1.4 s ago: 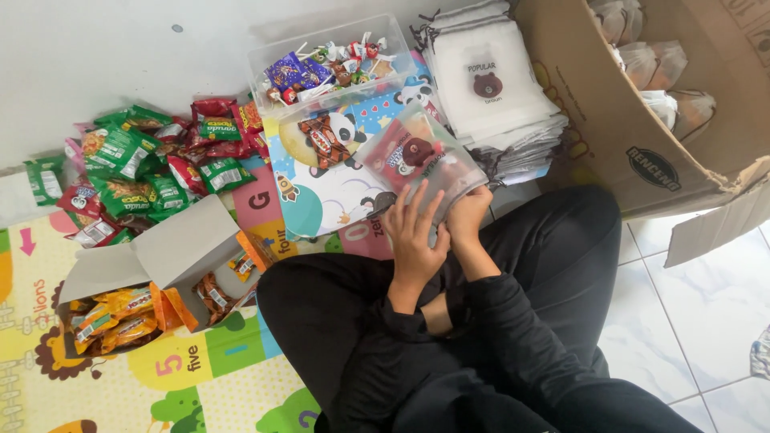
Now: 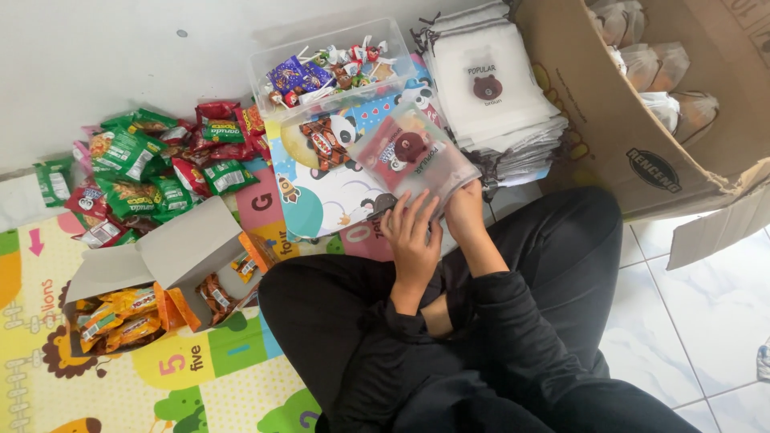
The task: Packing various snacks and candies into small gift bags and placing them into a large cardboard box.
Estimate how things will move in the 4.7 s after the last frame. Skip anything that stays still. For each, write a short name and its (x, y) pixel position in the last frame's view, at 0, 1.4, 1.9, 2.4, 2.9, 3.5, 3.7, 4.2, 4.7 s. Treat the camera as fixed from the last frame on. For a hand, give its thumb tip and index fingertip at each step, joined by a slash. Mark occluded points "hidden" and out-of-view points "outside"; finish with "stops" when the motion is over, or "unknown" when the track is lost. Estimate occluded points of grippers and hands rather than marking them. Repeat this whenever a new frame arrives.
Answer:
translucent bear-print gift bag filled with snacks: (414, 156) (403, 151) (403, 151) (403, 151) (403, 151) (400, 150) (401, 150) (397, 151) (385, 154)
bunch of brown-orange snack packets: (325, 143) (311, 139) (369, 209) (399, 214) (422, 241) (424, 196) (417, 183) (412, 176) hidden
left hand: (435, 216)/(440, 197) (384, 218)/(383, 201) (348, 234)/(341, 193) (377, 217)/(373, 207) (387, 216)/(388, 204) (391, 213)/(391, 198) (397, 213)/(397, 198) stops
right hand: (445, 174)/(449, 155) (311, 162)/(326, 128) (387, 216)/(376, 184) (421, 195)/(411, 201) (440, 227)/(433, 224) (446, 188)/(442, 191) (419, 197)/(423, 192) (422, 185)/(426, 178) (409, 185)/(416, 177)

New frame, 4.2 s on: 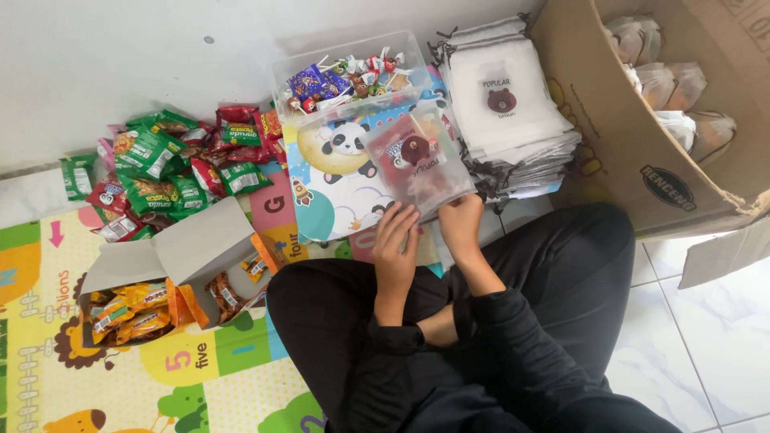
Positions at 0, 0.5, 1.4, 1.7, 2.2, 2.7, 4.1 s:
translucent bear-print gift bag filled with snacks: (417, 160) (405, 163) (406, 160) (412, 159) (410, 161) (407, 163) (372, 190)
left hand: (415, 223)/(419, 209) (414, 223)/(417, 211) (421, 218)/(413, 200) (419, 224)/(416, 209) (392, 231)/(408, 211) (337, 259)/(356, 238) (373, 242)/(355, 221)
right hand: (439, 195)/(443, 188) (426, 194)/(433, 187) (461, 202)/(461, 204) (470, 186)/(469, 186) (491, 177)/(484, 180) (521, 167)/(512, 168) (426, 209)/(424, 203)

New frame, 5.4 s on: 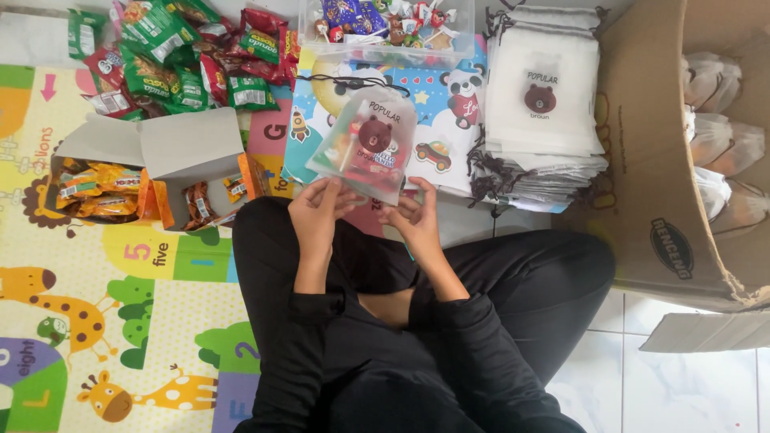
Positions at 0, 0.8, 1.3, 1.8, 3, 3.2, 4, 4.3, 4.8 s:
translucent bear-print gift bag filled with snacks: (368, 142) (368, 141) (374, 140) (374, 139) (386, 143) (387, 142) (370, 153) (414, 212) (396, 183)
left hand: (338, 182)/(334, 179) (345, 188)/(345, 189) (350, 190)/(351, 191) (334, 191)/(310, 160) (336, 176)/(352, 184) (347, 181)/(359, 184) (316, 177)/(318, 165) (354, 199)/(362, 188) (322, 187)/(334, 177)
right hand: (387, 211)/(411, 178) (388, 200)/(415, 179) (397, 194)/(423, 170) (412, 192)/(415, 187) (442, 188)/(431, 182) (422, 188)/(437, 175) (441, 187)/(442, 179) (460, 181)/(455, 176) (478, 184)/(444, 176)

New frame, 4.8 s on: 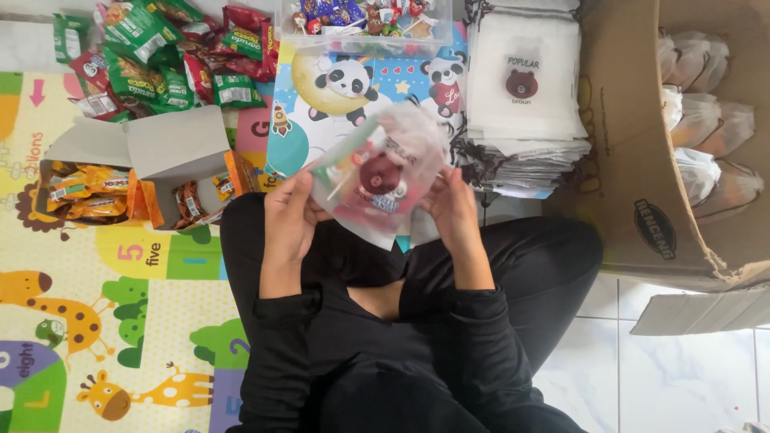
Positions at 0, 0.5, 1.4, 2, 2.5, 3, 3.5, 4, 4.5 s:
translucent bear-print gift bag filled with snacks: (379, 172) (374, 136) (378, 129) (375, 132) (381, 130) (379, 138) (428, 187) (576, 291) outside
left hand: (305, 178)/(317, 167) (304, 167)/(312, 152) (349, 181)/(327, 159) (315, 181)/(314, 165) (347, 177)/(359, 181) (333, 174)/(328, 165) (357, 197)/(369, 180) (493, 244)/(511, 241) (407, 117)/(415, 106)
right hand: (460, 170)/(427, 163) (391, 197)/(385, 200) (404, 181)/(422, 158) (430, 180)/(427, 170) (404, 181)/(433, 161) (410, 187)/(426, 182) (504, 249)/(507, 208) (635, 319)/(625, 286) outside

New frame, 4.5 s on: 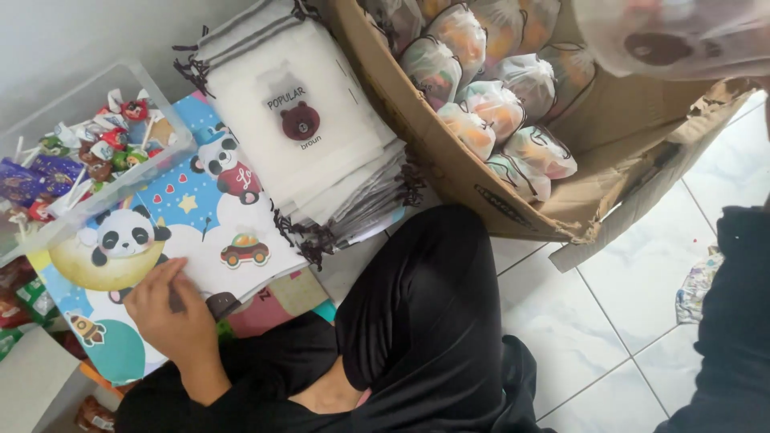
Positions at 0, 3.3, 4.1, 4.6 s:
translucent bear-print gift bag filled with snacks: (674, 36) (526, 142) (561, 166) (561, 166)
right hand: (747, 35)/(720, 30) (519, 172)/(511, 177) (549, 174)/(518, 137) (550, 117)/(566, 103)

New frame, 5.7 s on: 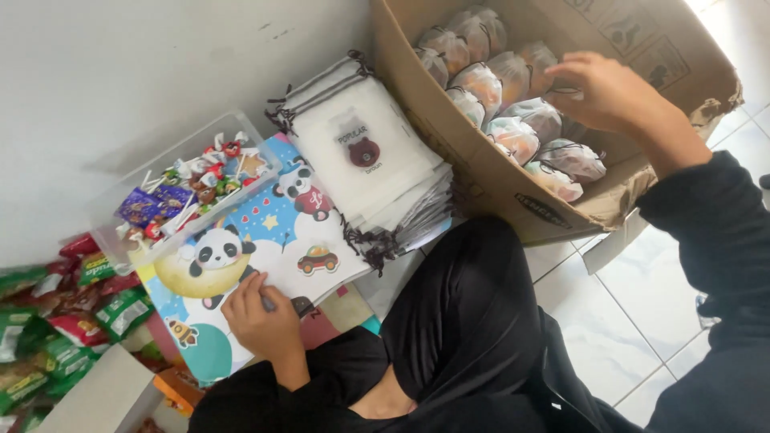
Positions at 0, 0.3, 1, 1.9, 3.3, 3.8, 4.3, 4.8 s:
empty translucent bear-print gift bag: (362, 149) (362, 149) (364, 164) (294, 268) (276, 245) (270, 248) (270, 251) (271, 245)
left hand: (261, 293)/(263, 275) (246, 290)/(222, 302) (264, 291)/(271, 296) (223, 312)/(219, 298) (261, 311)/(267, 303) (242, 324)/(242, 312) (266, 318)/(263, 305) (271, 319)/(261, 303)
right hand: (561, 104)/(551, 73) (425, 167)/(404, 165) (405, 172)/(398, 161) (281, 305)/(270, 292) (320, 276)/(303, 278) (334, 269)/(307, 270) (300, 302)/(290, 275) (293, 307)/(278, 287)

